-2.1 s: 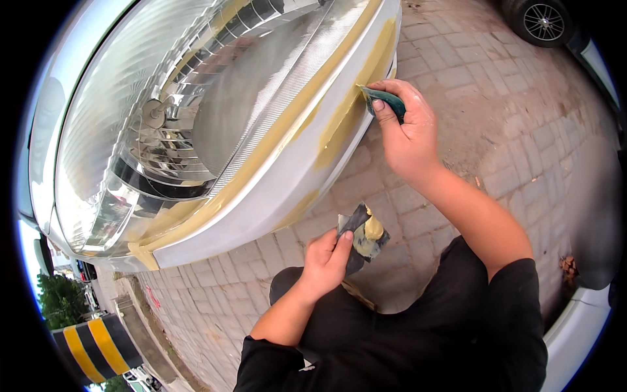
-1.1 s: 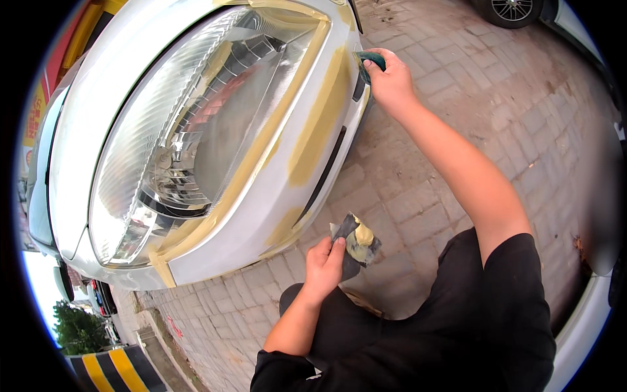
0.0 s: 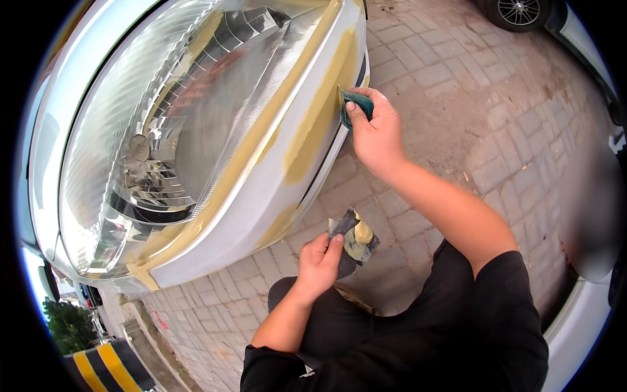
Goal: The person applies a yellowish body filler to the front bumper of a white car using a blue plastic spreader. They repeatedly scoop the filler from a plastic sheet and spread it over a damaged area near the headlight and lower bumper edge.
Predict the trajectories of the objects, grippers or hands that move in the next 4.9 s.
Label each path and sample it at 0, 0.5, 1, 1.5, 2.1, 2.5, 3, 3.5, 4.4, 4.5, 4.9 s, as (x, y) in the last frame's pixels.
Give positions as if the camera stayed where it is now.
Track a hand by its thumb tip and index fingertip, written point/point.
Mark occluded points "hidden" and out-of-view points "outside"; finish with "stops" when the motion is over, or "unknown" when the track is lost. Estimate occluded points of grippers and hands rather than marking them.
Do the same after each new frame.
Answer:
blue-green plastic spreader: (355, 104) (322, 171) (384, 49) (359, 77) (323, 171) (372, 157) (380, 193) (382, 182) (385, 163) (399, 157) (357, 237)
grey sheets with yellow filler: (353, 241) (360, 253) (361, 241) (357, 241) (366, 251) (358, 239) (369, 252) (373, 276) (339, 258) (330, 254) (308, 251)
left hand: (340, 237)/(340, 247) (348, 237)/(347, 248) (348, 236)/(344, 248) (348, 236)/(343, 250) (357, 236)/(355, 244) (345, 234)/(349, 242) (325, 251)/(344, 235) (325, 273)/(347, 255) (307, 270)/(319, 254) (302, 268)/(312, 255) (288, 273)/(289, 250)
right hand: (351, 105)/(350, 95) (321, 175)/(317, 161) (380, 47)/(379, 42) (357, 76)/(355, 67) (320, 174)/(316, 161) (377, 151)/(369, 140) (389, 206)/(385, 173) (367, 264)/(352, 229) (394, 172)/(392, 156) (409, 159)/(405, 143) (372, 247)/(358, 236)

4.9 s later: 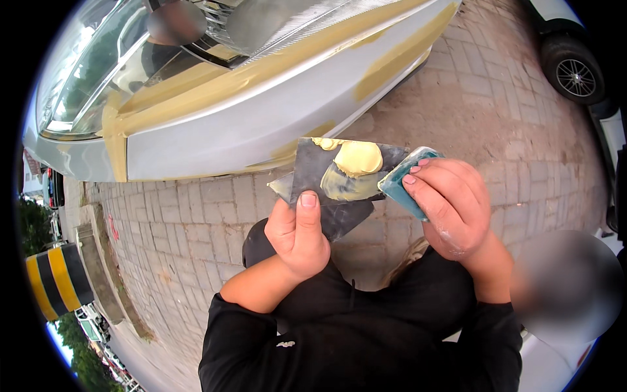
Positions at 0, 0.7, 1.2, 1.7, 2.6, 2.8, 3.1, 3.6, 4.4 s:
blue-green plastic spreader: (409, 180) (398, 177) (450, 140) (466, 43) (399, 63) (399, 66) (399, 62) (397, 62) (408, 55)
grey sheets with yellow filler: (341, 179) (343, 182) (370, 196) (383, 224) (379, 219) stops
left hand: (307, 198)/(315, 172) (314, 194)/(327, 190) (338, 191)/(349, 198) (374, 215)/(365, 224) (372, 211)/(357, 222) stops
right hand: (416, 199)/(415, 179) (401, 203)/(393, 189) (466, 139)/(454, 119) (458, 52)/(461, 36) (401, 93)/(390, 65) (403, 96)/(391, 66) (404, 93)/(392, 63) (403, 91)/(390, 62) (414, 82)/(402, 55)

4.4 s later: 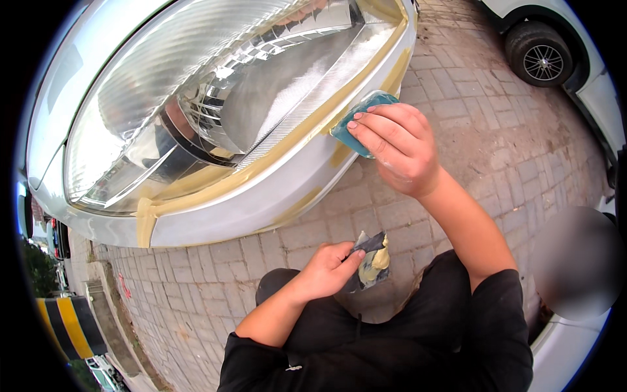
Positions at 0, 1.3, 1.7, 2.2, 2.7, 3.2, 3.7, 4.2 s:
blue-green plastic spreader: (362, 122) (350, 136) (369, 160) (354, 138) (382, 209) (412, 97) (394, 104) (365, 152)
right hand: (372, 143)/(357, 125) (361, 159)/(343, 143) (386, 174)/(369, 158) (367, 166)/(346, 150) (397, 210)/(388, 198) (409, 95)/(411, 86) (388, 107)/(388, 95) (366, 149)/(363, 132)

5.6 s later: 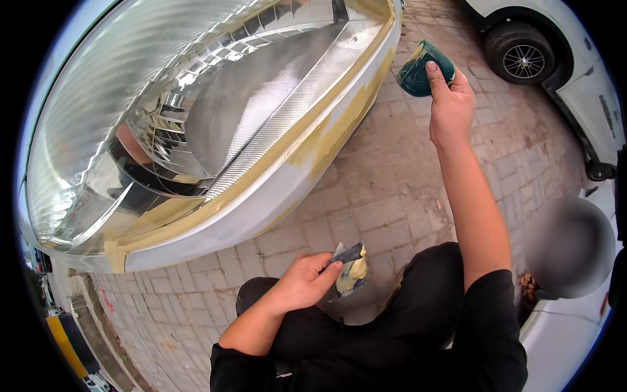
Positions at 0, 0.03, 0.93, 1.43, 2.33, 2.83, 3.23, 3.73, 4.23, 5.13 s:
blue-green plastic spreader: (424, 70) (426, 68) (398, 79) (359, 137) (387, 70) (396, 81) (395, 60) (411, 57) (363, 119) (395, 72)
right hand: (429, 62)/(425, 57) (435, 60)/(430, 56) (394, 75)/(395, 68) (351, 138)/(355, 123) (386, 71)/(385, 63) (392, 83)/(392, 73) (394, 63)/(393, 55) (406, 55)/(405, 45) (358, 121)/(356, 108) (395, 65)/(395, 59)

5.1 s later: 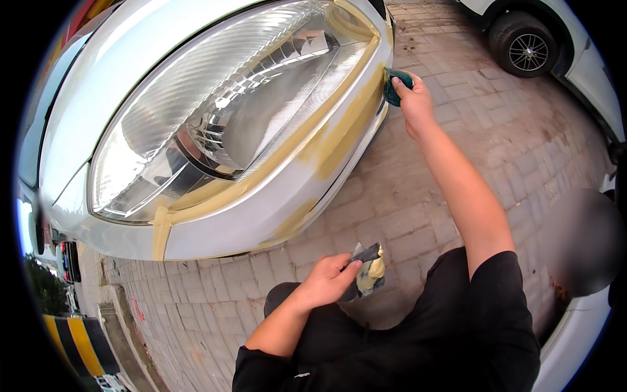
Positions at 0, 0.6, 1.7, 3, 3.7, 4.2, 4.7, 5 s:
blue-green plastic spreader: (396, 84) (358, 164) (420, 161) (402, 213) (403, 208) (383, 225) (376, 232) (378, 232)
grey sheets with yellow filler: (365, 270) (372, 267) (387, 234) (377, 242) (349, 225) (348, 229) stops
left hand: (359, 263)/(352, 271) (366, 260)/(353, 271) (368, 220)/(375, 224) (343, 232)/(362, 225) (325, 237)/(335, 233) (330, 244)/(335, 241) stops
right hand: (393, 78)/(394, 72) (352, 165)/(351, 154) (431, 166)/(418, 162) (390, 236)/(383, 209) (402, 210)/(395, 197) (399, 232)/(384, 221) (389, 245)/(377, 232) (389, 242)/(379, 231)

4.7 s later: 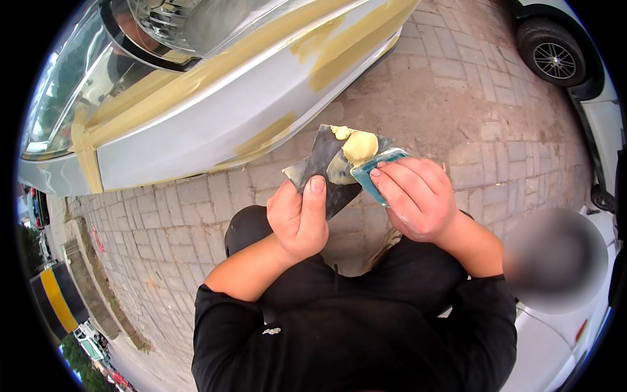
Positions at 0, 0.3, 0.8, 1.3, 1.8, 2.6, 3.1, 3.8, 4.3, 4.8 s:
blue-green plastic spreader: (376, 173) (380, 174) (401, 184) (396, 171) (372, 168) (406, 135) (375, 106) (414, 127) (400, 104) (391, 101)
grey sheets with yellow filler: (340, 164) (340, 163) (333, 159) (341, 161) (341, 158) (342, 169) (327, 243) (275, 248) (270, 257) (272, 255)
left hand: (316, 180)/(322, 177) (315, 179)/(322, 180) (308, 176)/(314, 180) (317, 176)/(324, 179) (326, 177)/(330, 179) (319, 157)/(331, 156) (319, 226)/(324, 234) (278, 228)/(286, 236) (248, 235)/(261, 232) (252, 233)/(265, 229)
right hand: (387, 192)/(379, 174) (390, 190)/(383, 173) (398, 195)/(395, 176) (406, 181)/(401, 161) (388, 186)/(375, 165) (420, 129)/(413, 115) (383, 106)/(378, 88) (414, 120)/(416, 111) (399, 100)/(402, 94) (388, 98)/(395, 90)

